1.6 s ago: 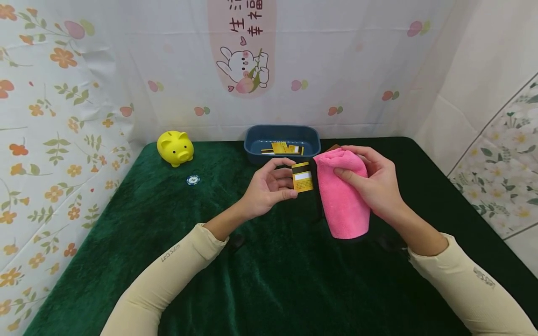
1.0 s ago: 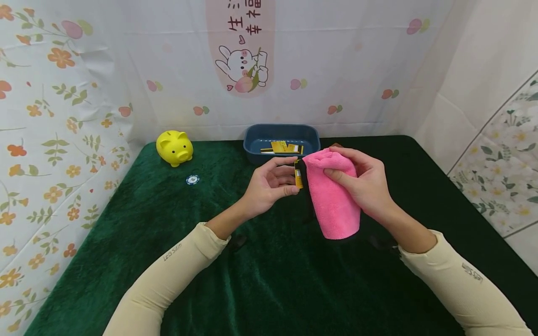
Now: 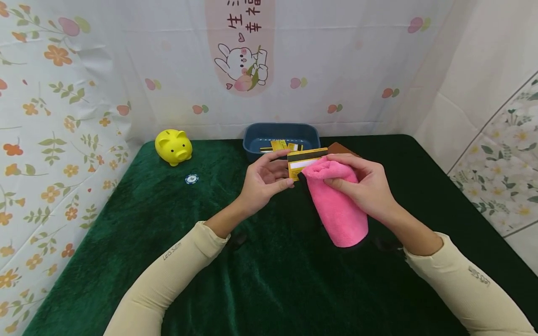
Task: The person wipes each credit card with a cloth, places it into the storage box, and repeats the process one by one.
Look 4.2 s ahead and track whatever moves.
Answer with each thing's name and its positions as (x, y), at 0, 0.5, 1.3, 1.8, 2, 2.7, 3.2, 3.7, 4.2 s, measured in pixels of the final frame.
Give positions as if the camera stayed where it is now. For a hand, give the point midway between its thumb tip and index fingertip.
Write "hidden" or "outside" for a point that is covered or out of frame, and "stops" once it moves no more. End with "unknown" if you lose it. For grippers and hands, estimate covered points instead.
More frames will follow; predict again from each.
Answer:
pink cloth: (337, 202) (351, 192) (352, 199) (356, 197) (356, 198) (347, 207) (345, 209) (342, 207) (341, 204)
right hand: (332, 168) (350, 157) (348, 166) (354, 162) (352, 163) (340, 177) (338, 178) (336, 176) (334, 170)

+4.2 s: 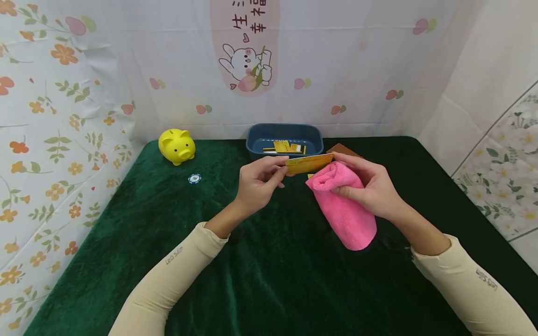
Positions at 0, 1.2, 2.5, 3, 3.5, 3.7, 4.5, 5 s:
pink cloth: (345, 205) (343, 209) (349, 200) (346, 197) (345, 192) (344, 192) (332, 190) (328, 197)
yellow credit card: (308, 164) (301, 161) (304, 166) (305, 169) (303, 174) (302, 174) (298, 176) (299, 161)
left hand: (290, 164) (286, 166) (292, 171) (294, 173) (296, 175) (298, 175) (302, 172) (298, 170)
right hand: (338, 171) (333, 174) (349, 161) (347, 160) (347, 155) (345, 155) (331, 155) (325, 161)

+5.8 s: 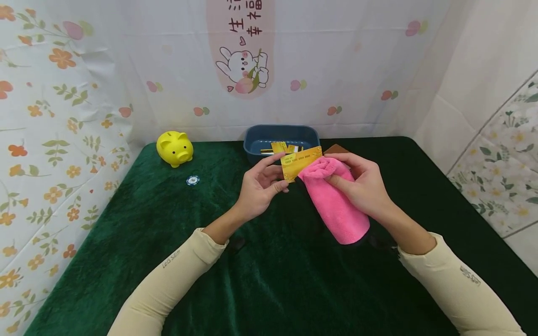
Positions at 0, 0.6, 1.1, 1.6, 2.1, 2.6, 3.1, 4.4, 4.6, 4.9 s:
pink cloth: (335, 200) (346, 190) (333, 166) (314, 149) (308, 148) stops
yellow credit card: (302, 163) (300, 167) (287, 152) (279, 144) (273, 141) (270, 145) stops
left hand: (289, 169) (286, 168) (277, 157) (269, 148) (264, 144) (264, 144) (256, 143) (259, 144) (261, 146) (291, 172)
right hand: (330, 165) (343, 154) (332, 136) (315, 127) (310, 127) stops

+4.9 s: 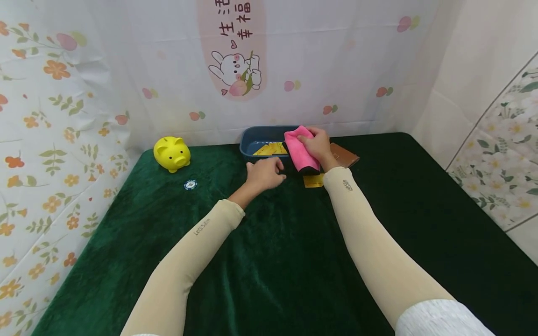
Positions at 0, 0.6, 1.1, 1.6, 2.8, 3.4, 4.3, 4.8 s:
pink cloth: (302, 150) (302, 150) (312, 139) (334, 139) (355, 181) (360, 184) (353, 188) (352, 195)
yellow credit card: (315, 181) (315, 181) (315, 181) (315, 181) (315, 180) (317, 181) (308, 165) (304, 166)
left hand: (287, 172) (313, 191) (311, 192) (307, 180) (306, 179) (309, 182) (299, 167) (295, 171)
right hand: (303, 130) (303, 130) (316, 119) (336, 115) (353, 151) (357, 155) (353, 159) (347, 165)

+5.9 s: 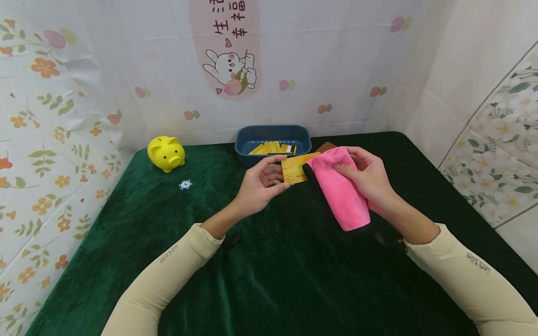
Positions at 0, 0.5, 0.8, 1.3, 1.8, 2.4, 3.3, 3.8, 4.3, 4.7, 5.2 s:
pink cloth: (340, 189) (334, 184) (327, 181) (319, 182) (317, 187) (327, 192) (339, 178) (340, 170) (335, 176) (329, 183) (328, 184)
yellow credit card: (300, 169) (295, 171) (290, 168) (286, 171) (286, 159) (292, 159) (291, 168) (287, 157) (288, 158) (284, 162) (285, 164)
left hand: (290, 171) (291, 171) (290, 168) (290, 167) (287, 166) (282, 165) (281, 171) (272, 163) stops
right hand: (338, 157) (332, 152) (327, 149) (316, 149) (311, 154) (319, 160) (334, 146) (342, 138) (337, 145) (329, 151) (327, 152)

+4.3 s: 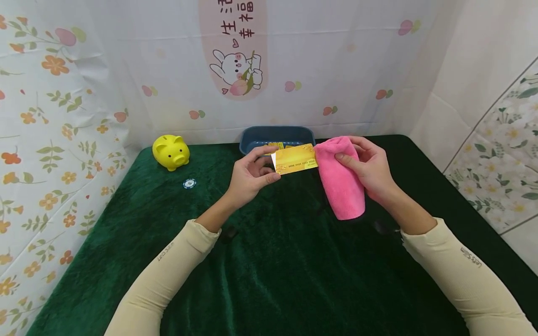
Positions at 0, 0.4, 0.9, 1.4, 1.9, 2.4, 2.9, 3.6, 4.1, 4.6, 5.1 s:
pink cloth: (340, 178) (335, 185) (333, 185) (335, 183) (334, 183) (342, 182) (334, 184) (332, 178) (326, 176) (317, 179) (314, 184)
yellow credit card: (294, 159) (290, 162) (290, 165) (287, 158) (284, 153) (283, 152) (292, 157) (289, 164) (286, 166) (282, 168) (282, 157)
right hand: (343, 146) (335, 153) (333, 153) (335, 152) (335, 151) (340, 148) (332, 150) (333, 144) (327, 142) (317, 144) (308, 151)

